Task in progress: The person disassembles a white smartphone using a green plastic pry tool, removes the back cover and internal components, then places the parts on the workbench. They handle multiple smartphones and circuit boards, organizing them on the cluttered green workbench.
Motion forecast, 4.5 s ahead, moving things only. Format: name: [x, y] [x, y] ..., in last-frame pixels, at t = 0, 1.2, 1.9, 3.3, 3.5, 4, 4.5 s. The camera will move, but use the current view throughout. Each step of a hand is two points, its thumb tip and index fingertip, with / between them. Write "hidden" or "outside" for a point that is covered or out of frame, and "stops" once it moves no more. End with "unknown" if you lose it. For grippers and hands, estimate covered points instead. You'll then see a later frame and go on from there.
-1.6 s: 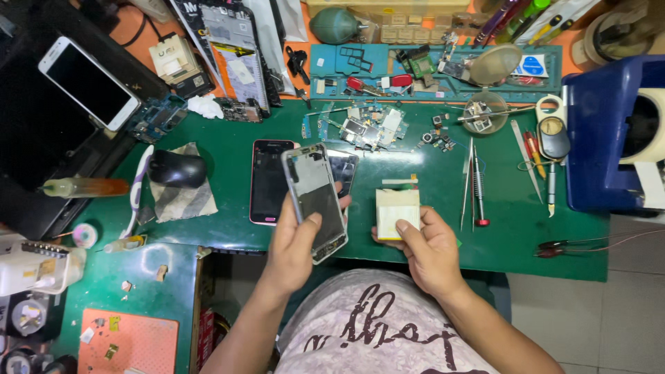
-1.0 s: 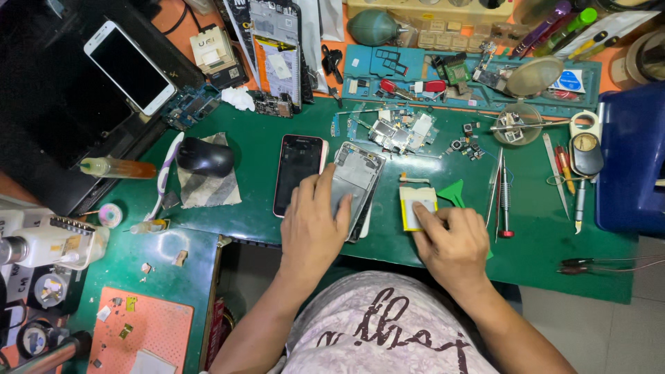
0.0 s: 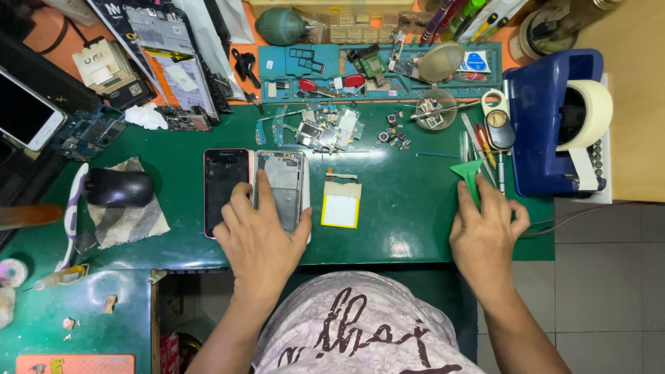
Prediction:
gray smartphone frame: [279, 189] [273, 201] stops
green plastic pry tool: [471, 183] [495, 166] stops
small circuit board with gray shields: [315, 134] [323, 139] [393, 189] [401, 190] [394, 188] [396, 191] [413, 209]
L-shaped circuit board with silver shields: hidden hidden [322, 115] [430, 194] [409, 189] [385, 185] [388, 177]
left hand: [308, 213]/[260, 173] [283, 220]/[269, 191] [319, 150]/[318, 101] [396, 198]/[405, 167] [366, 188]/[368, 158] [373, 205]/[375, 179] [372, 188]/[370, 177]
right hand: [463, 204]/[460, 186] [333, 158]/[337, 134] [423, 185]/[429, 185] [440, 197]/[438, 191] [424, 194]/[417, 188] [400, 207]/[403, 177] [416, 220]/[422, 196]

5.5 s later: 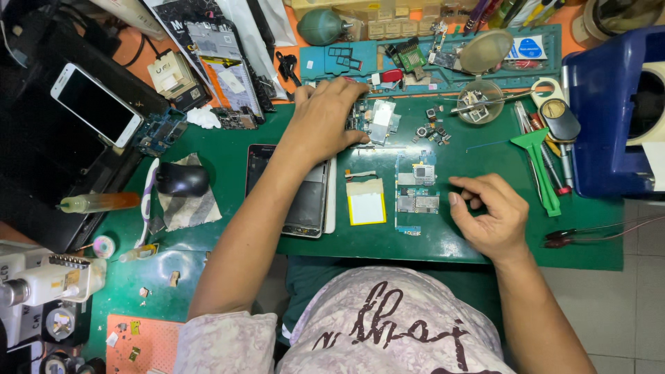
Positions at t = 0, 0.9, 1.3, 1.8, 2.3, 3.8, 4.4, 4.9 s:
small teal circuit board: [359, 116] [427, 201] [464, 169] stops
left hand: [363, 141]/[363, 94] [423, 203]/[424, 181] [384, 160]/[383, 133] [367, 156]/[372, 106] [366, 155]/[370, 108] [400, 131]/[403, 99] [437, 106]/[434, 110] [429, 94]/[432, 107]
right hand: [450, 192]/[451, 180] [430, 212]/[439, 186] [465, 186]/[477, 158] [505, 166]/[490, 145] [507, 166]/[505, 154] [492, 141]/[505, 143] [481, 146]/[501, 141] [522, 164]/[529, 173]

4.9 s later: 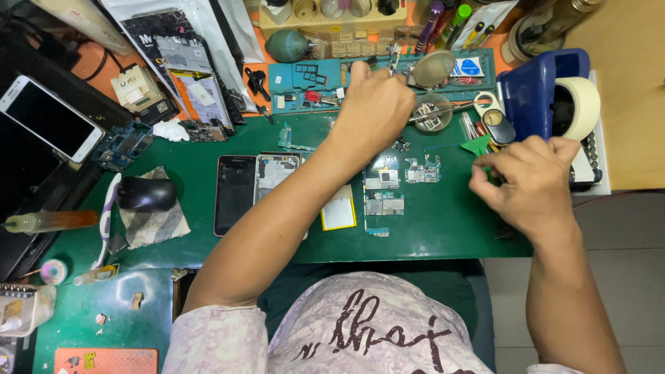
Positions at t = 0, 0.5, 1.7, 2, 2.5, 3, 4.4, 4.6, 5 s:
green plastic pry tool: [479, 148] [479, 148] [484, 166] [472, 164] [491, 167] stops
L-shaped circuit board with white shield: hidden hidden hidden hidden hidden [355, 135] [433, 169] [434, 176] [438, 178]
left hand: [391, 101]/[395, 112] [426, 109]/[429, 114] [419, 126]/[417, 128] [420, 112]/[420, 115] [394, 90]/[392, 100] [364, 105]/[358, 102] [425, 181]/[417, 145] [411, 184]/[404, 140] [319, 153]/[324, 127]
right hand: [474, 159]/[480, 166] [463, 192]/[463, 191] [469, 194]/[468, 193] [474, 179]/[485, 169] [486, 176]/[500, 180] [471, 186]/[477, 184] [445, 194]/[450, 173] [452, 195]/[458, 178] [455, 192]/[458, 180]

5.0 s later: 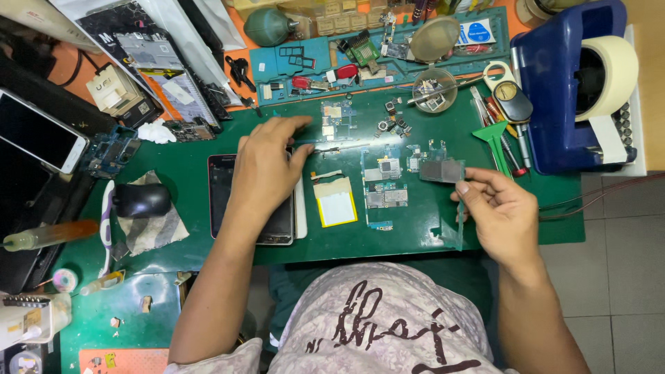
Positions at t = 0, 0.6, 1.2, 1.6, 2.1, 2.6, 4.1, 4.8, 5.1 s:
L-shaped circuit board with white shield: [442, 170] [430, 159] [430, 159] [430, 159] [430, 159] [430, 159] [430, 159] [430, 159] [427, 164]
blue L-shaped circuit board: [336, 119] [336, 119] [335, 117] [368, 129] [403, 168] [376, 182] [394, 187] [378, 183] [378, 183]
left hand: [309, 151]/[310, 123] [328, 142]/[324, 108] [331, 123]/[322, 103] [344, 125]/[347, 86] [375, 176]/[375, 136] [340, 169]/[379, 140] [273, 203]/[278, 167] [229, 205]/[190, 185] [242, 202]/[203, 191]
right hand: [462, 185]/[464, 170] [406, 189]/[417, 176] [465, 177]/[466, 170] [463, 184]/[465, 175] [430, 199]/[433, 187] [363, 224]/[373, 210] [398, 197]/[411, 165] [413, 199]/[425, 195] [390, 210]/[400, 207]

